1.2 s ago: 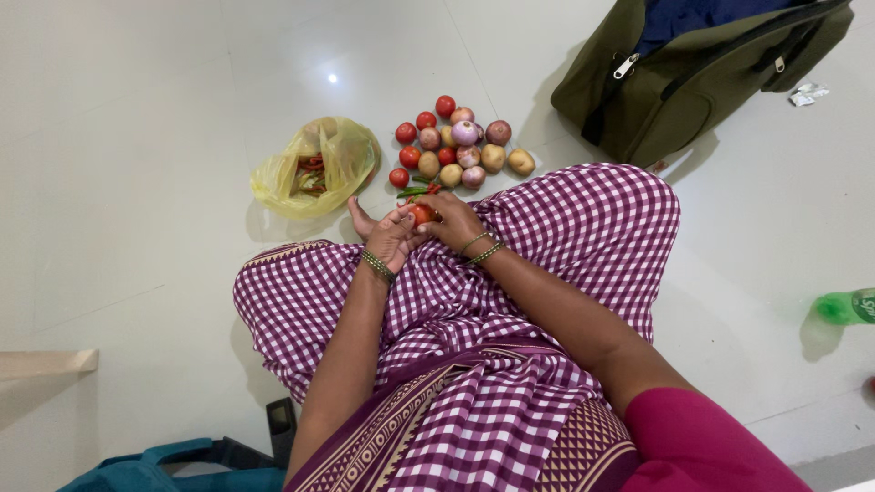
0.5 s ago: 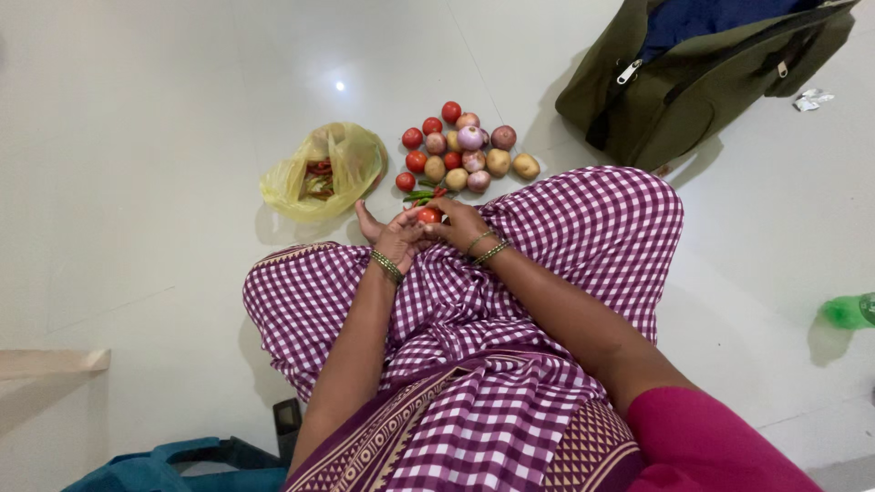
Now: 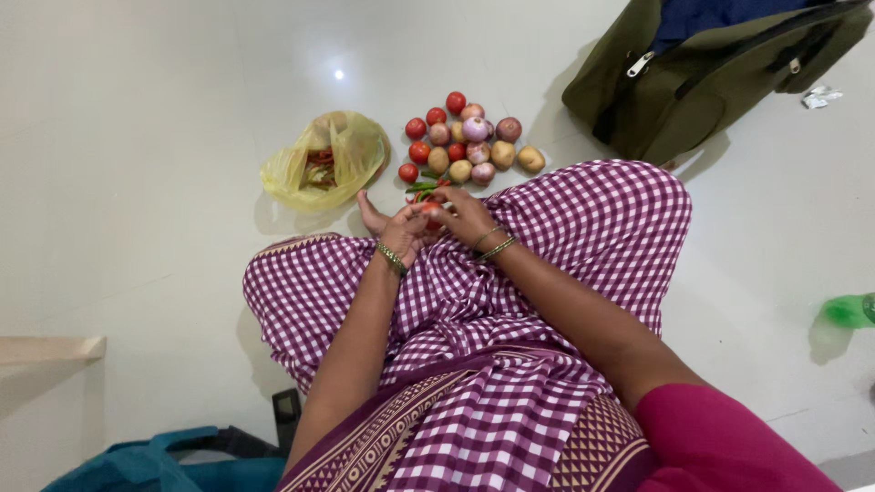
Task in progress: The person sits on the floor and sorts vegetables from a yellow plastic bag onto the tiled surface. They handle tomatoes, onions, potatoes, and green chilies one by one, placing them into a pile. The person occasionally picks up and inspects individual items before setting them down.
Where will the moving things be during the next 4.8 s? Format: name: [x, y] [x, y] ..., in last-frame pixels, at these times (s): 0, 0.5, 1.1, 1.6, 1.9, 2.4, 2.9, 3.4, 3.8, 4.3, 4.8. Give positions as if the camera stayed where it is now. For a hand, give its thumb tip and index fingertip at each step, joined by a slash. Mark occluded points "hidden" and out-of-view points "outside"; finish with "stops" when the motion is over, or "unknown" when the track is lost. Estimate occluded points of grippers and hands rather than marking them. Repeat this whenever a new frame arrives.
left hand: [425, 213]/[429, 205] [417, 204]/[421, 202] [423, 206]/[430, 199] [421, 208]/[427, 200] [422, 208]/[428, 203] [428, 208]/[435, 206] [429, 211]/[437, 206] [436, 217]/[434, 198] [422, 207]/[427, 206] [416, 207]/[376, 190] [416, 201]/[413, 178]

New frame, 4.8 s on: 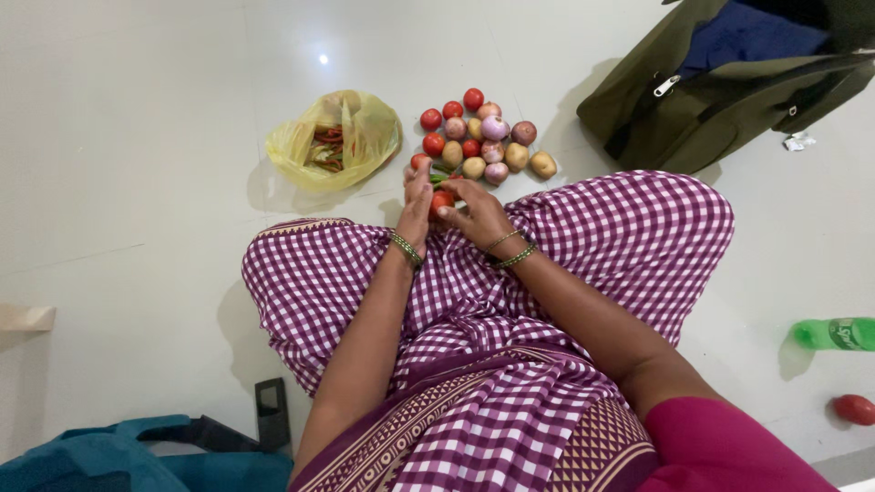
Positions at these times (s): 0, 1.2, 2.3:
left hand: [428, 184]/[424, 161] [418, 186]/[429, 187] [425, 191]/[378, 187]
right hand: [443, 213]/[445, 183] [442, 233]/[436, 197] [445, 216]/[444, 203]

